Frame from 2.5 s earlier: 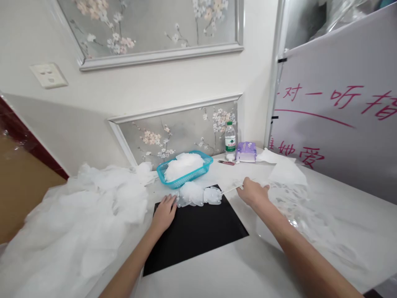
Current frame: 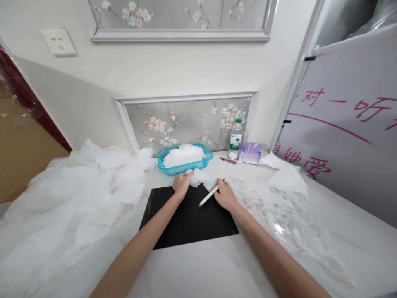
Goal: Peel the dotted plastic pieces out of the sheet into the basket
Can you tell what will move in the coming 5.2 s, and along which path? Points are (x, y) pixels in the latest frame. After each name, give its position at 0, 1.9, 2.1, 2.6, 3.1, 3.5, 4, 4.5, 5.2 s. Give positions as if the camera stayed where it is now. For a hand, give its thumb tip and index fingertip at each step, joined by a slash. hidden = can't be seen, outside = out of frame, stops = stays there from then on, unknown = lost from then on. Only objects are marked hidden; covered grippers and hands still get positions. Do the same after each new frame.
white pen-shaped tool: (211, 194) (219, 194) (219, 193) (208, 200) stops
handful of dotted plastic pieces: (203, 178) (201, 187) (195, 173) (173, 154) (175, 155) hidden hidden hidden hidden
left hand: (193, 172)/(185, 174) (207, 183)/(206, 181) (200, 173)/(195, 165) (176, 150)/(167, 149) (172, 151)/(169, 149) (176, 152)/(167, 148) (175, 172)/(172, 166) (183, 164)/(181, 164) (182, 157)/(186, 154)
right hand: (215, 189)/(216, 187) (214, 185)/(219, 183) (212, 181)/(219, 184) (206, 193)/(210, 189) (211, 186)/(212, 190) (211, 187)/(212, 190) (211, 187)/(212, 191) (210, 187)/(213, 191) (208, 185)/(208, 185)

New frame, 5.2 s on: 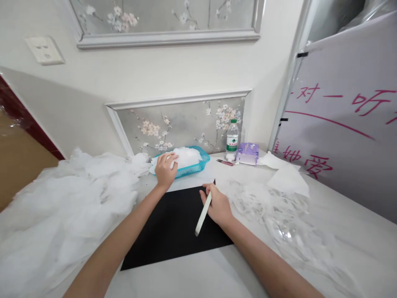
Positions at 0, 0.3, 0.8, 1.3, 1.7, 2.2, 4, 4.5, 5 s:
blue plastic basket: (182, 164) (182, 164) (182, 164) (182, 164) (182, 164) (182, 164) (180, 192) (192, 236) (199, 207)
white pen-shaped tool: (205, 209) (204, 210) (205, 210) (213, 192) (227, 186) (225, 183) (246, 188) stops
heap of dotted plastic pieces: (184, 157) (184, 157) (184, 157) (184, 157) (184, 157) (184, 157) (178, 185) (187, 223) (199, 195)
left hand: (176, 163)/(180, 159) (184, 168)/(183, 166) (191, 173)/(184, 171) (155, 170)/(153, 166) (170, 170)/(169, 176) (154, 195)/(153, 186) (132, 210)/(139, 207) (151, 223)/(162, 207) (137, 209)/(152, 203)
right hand: (203, 192)/(204, 192) (202, 193)/(205, 195) (203, 194)/(205, 196) (220, 191)/(218, 186) (231, 188)/(230, 183) (225, 185)/(224, 180) (204, 181)/(205, 182) (232, 194)/(238, 198) unknown

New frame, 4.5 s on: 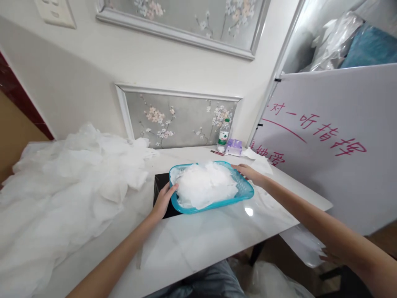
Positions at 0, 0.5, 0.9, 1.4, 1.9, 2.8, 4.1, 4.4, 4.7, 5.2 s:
blue plastic basket: (211, 189) (214, 172) (217, 160) (202, 158) (192, 149) (191, 145) (178, 148) stops
heap of dotted plastic pieces: (205, 184) (210, 167) (214, 156) (197, 164) (198, 181) (190, 182) (190, 182) (190, 182) (190, 182) (186, 187)
left hand: (178, 184)/(179, 177) (160, 177)/(167, 176) (171, 169)/(164, 163) (182, 166)/(175, 157) (173, 179)/(168, 170) (163, 174)/(163, 174) (160, 165)/(164, 167) (158, 166)/(152, 161) (159, 169)/(158, 170) (164, 163)/(161, 160)

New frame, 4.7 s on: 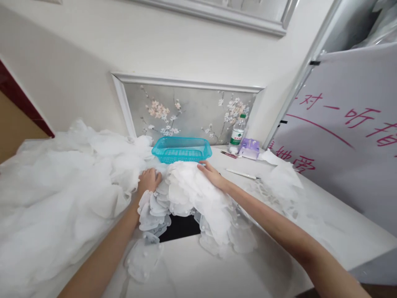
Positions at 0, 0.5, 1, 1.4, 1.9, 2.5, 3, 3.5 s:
left hand: (160, 174)/(158, 174) (164, 169)/(161, 164) (156, 184)/(156, 175) (151, 254)/(149, 218) (170, 202)/(165, 184) (170, 200)/(169, 186) (158, 195)/(159, 189) (180, 157)/(180, 160)
right hand: (199, 165)/(199, 164) (194, 173)/(197, 167) (221, 247)/(226, 198) (222, 231)/(231, 193) (213, 216)/(219, 194) (194, 194)/(196, 170) (187, 170)/(186, 170) (190, 156)/(194, 160)

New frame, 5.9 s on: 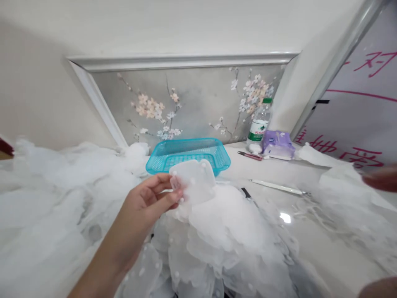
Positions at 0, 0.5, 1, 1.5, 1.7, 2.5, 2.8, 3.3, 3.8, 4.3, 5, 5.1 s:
translucent dotted plastic piece: (193, 182) (192, 189) (202, 213) (201, 206) (200, 197) (202, 206) (204, 212) (205, 212) (203, 212) (207, 227) stops
left hand: (191, 194)/(185, 186) (185, 194)/(183, 185) (188, 209)/(190, 196) (183, 196)/(187, 198) (187, 191)/(189, 198) (187, 206)/(190, 206) (196, 212)/(195, 217) (194, 209)/(193, 215) (191, 214)/(186, 209) (195, 227)/(191, 187) (189, 220)/(187, 203) (187, 220)/(188, 203)

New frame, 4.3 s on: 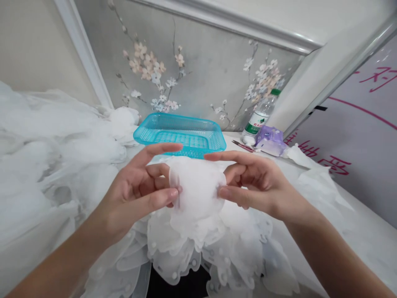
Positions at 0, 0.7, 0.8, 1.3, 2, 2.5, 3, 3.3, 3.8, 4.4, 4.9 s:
translucent dotted plastic piece: (197, 189) (200, 184) (201, 186) (200, 187) (171, 123) stops
translucent dotted plastic piece: hidden hidden hidden hidden hidden (204, 184) (199, 194) (194, 197) (197, 201) (196, 202) (195, 205)
left hand: (178, 191)/(181, 150) (172, 184)/(174, 166) (171, 183)/(174, 166) (170, 181)/(173, 167) (174, 155)/(176, 151) (191, 174)/(193, 168) (179, 190)/(173, 198) (178, 174)/(179, 182) (179, 207)/(200, 169) (171, 208)/(199, 163) (173, 200)/(198, 162)
right hand: (220, 198)/(207, 160) (225, 186)/(215, 175) (226, 182)/(217, 176) (224, 178)/(213, 174) (203, 208)/(194, 194) (203, 190)/(203, 190) (216, 191)/(224, 207) (220, 210)/(229, 231) (221, 210)/(224, 223) (221, 212)/(220, 222) (222, 208)/(219, 225)

